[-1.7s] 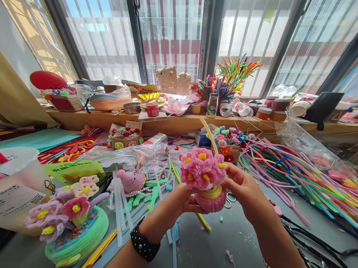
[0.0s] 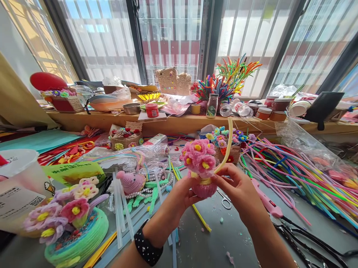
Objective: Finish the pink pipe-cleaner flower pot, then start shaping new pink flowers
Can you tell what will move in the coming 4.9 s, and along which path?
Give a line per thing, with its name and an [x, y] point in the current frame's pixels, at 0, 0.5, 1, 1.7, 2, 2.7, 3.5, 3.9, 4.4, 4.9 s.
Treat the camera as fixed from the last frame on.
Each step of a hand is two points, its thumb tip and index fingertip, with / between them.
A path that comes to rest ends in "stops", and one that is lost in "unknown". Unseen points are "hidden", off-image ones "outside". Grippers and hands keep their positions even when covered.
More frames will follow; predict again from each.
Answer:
pink pipe-cleaner flower pot: [201, 167] [205, 173] [211, 180] [210, 165] [208, 168] [208, 172] [210, 174] [205, 172] [202, 172] [196, 167]
pale yellow pipe cleaner: [229, 145] [217, 139] [216, 137] [237, 140] [233, 141] [214, 138] [218, 140] [223, 142] [224, 145] [215, 140]
left hand: [205, 175]/[211, 173] [208, 179]/[214, 176] [207, 187]/[217, 182] [203, 172]/[208, 171] [206, 177]/[210, 171] [206, 180]/[215, 177] [211, 184]/[214, 172] [206, 181]/[209, 172] [208, 182]/[209, 172] [201, 176]/[203, 169]
right hand: [212, 174]/[213, 179] [216, 171]/[216, 177] [218, 179]/[217, 180] [216, 174]/[217, 176] [215, 174]/[214, 179] [215, 173]/[216, 176] [214, 176]/[211, 168] [214, 173]/[209, 171] [214, 173]/[212, 177] [227, 163]/[223, 163]

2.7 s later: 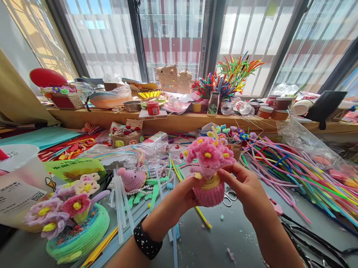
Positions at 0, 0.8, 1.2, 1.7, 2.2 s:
pink pipe-cleaner flower pot: [209, 169] [211, 171] [206, 169] [203, 169] [197, 164]
pale yellow pipe cleaner: [216, 135] [220, 137] [225, 139] [226, 142] [216, 137]
left hand: [207, 177]/[216, 174] [212, 181]/[215, 169] [207, 178]/[210, 170] [210, 179]/[210, 169] [202, 173]/[205, 166]
right hand: [217, 170]/[217, 173] [216, 173]/[212, 165] [216, 169]/[211, 168] [216, 170]/[214, 174] [229, 160]/[225, 161]

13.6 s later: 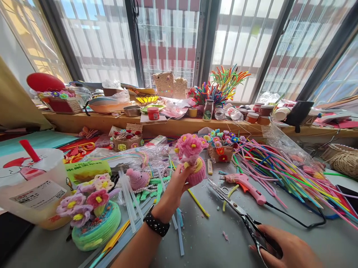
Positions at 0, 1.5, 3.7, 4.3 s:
pink pipe-cleaner flower pot: [192, 158] [208, 163] [214, 169] [191, 158]
left hand: [196, 165]/[195, 161] [205, 168]/[206, 164] [199, 168]/[189, 158] [191, 163]/[194, 158]

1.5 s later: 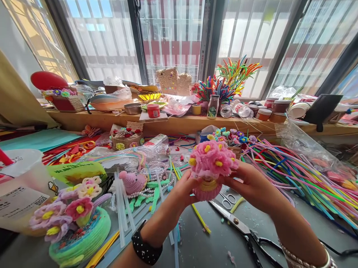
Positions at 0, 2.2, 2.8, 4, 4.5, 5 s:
pink pipe-cleaner flower pot: [211, 168] [217, 176] [191, 161] [191, 162] [197, 166] [196, 166]
pink hot glue gun: [258, 204] [258, 204] [258, 204] [258, 183] [279, 164] [270, 163]
left hand: [206, 175]/[209, 168] [199, 175]/[188, 161] [191, 167]/[194, 161] [193, 170]/[197, 164] [195, 172]/[201, 167] [196, 171]/[203, 169]

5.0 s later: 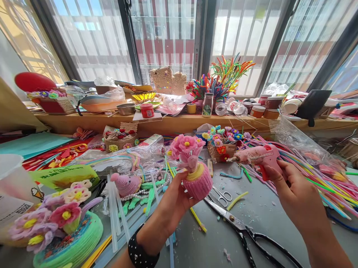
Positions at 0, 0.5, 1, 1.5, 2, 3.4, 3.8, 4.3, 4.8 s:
pink pipe-cleaner flower pot: [191, 165] [199, 166] [205, 167] stops
pink hot glue gun: [262, 159] [254, 166] [247, 170] [248, 170] [249, 169] [249, 170] [249, 170] [250, 170] [253, 170]
left hand: [190, 170]/[197, 168] [194, 172]/[200, 168] [198, 171]/[196, 166] [198, 172]/[191, 164] [195, 172]/[191, 165] stops
right hand: [268, 166]/[270, 163] [246, 177]/[258, 167] [240, 183]/[251, 170] [241, 184]/[253, 172] [243, 182]/[253, 172] [243, 185]/[252, 184] [244, 185]/[252, 184] [244, 185]/[252, 184] [246, 184]/[256, 187]

